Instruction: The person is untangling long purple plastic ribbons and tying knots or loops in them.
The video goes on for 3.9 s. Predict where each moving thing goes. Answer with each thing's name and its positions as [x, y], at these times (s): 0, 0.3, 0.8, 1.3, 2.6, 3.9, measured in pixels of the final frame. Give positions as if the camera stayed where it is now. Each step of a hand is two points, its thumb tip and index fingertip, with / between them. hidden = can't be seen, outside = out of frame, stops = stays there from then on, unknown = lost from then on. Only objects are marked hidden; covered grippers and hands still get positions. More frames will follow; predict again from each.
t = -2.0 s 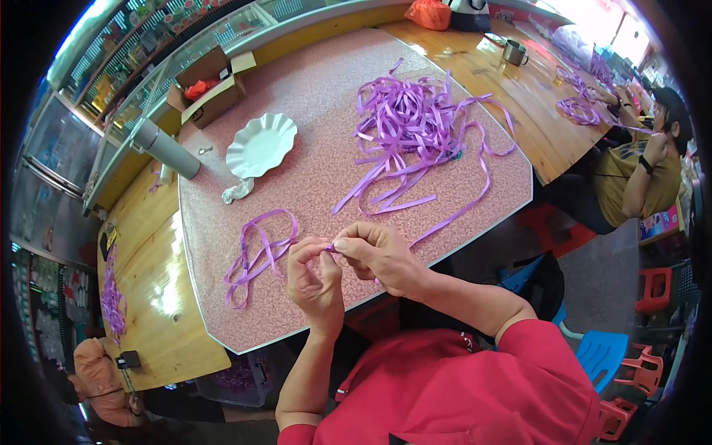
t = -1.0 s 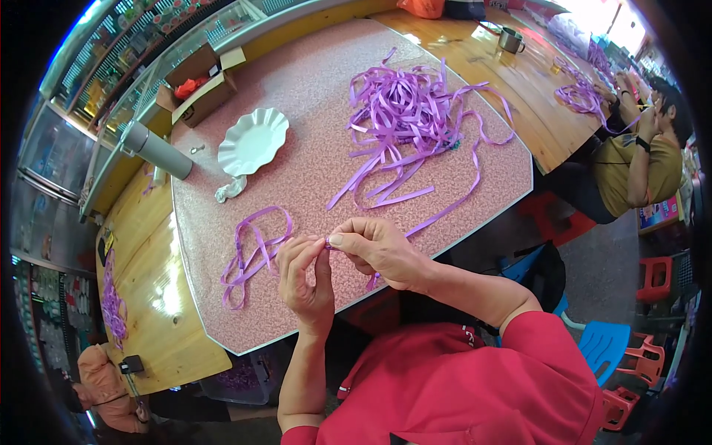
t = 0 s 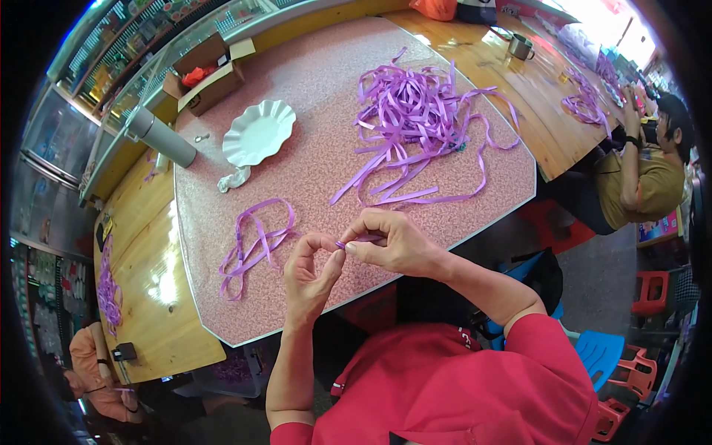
long purple ribbon: [451, 199] [449, 198] [448, 199] [446, 199] [422, 200] [360, 254]
left hand: [342, 253]/[334, 247] [338, 254]/[332, 247] [342, 254]/[337, 248] [344, 252]/[338, 251] [276, 293]/[280, 302] [208, 285]/[220, 297]
right hand: [350, 248]/[345, 241] [352, 252]/[350, 245] [354, 252]/[351, 243] [353, 251]/[351, 240] [363, 254]/[362, 247] [397, 250]/[397, 243]

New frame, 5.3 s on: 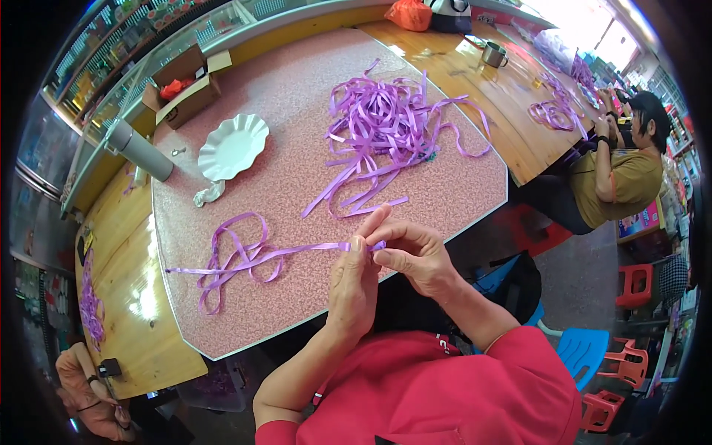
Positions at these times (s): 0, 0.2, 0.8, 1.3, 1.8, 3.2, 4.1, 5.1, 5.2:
long purple ribbon: [325, 246] [314, 247] [315, 218] [318, 259] [315, 259] [316, 261] [318, 260] stops
left hand: [356, 238]/[379, 208] [327, 234]/[354, 207] [174, 249]/[182, 227] [299, 250]/[309, 247] [311, 268]/[314, 257] [314, 269]/[313, 258] [324, 278]/[318, 273] [322, 278]/[316, 274] [320, 282]/[314, 277]
right hand: [377, 261]/[368, 245] [375, 253]/[366, 241] [506, 173]/[501, 166] [328, 247]/[314, 234] [305, 272]/[304, 256] [327, 258]/[319, 252] [332, 270]/[329, 264] [334, 275]/[324, 263] [333, 278]/[324, 268]

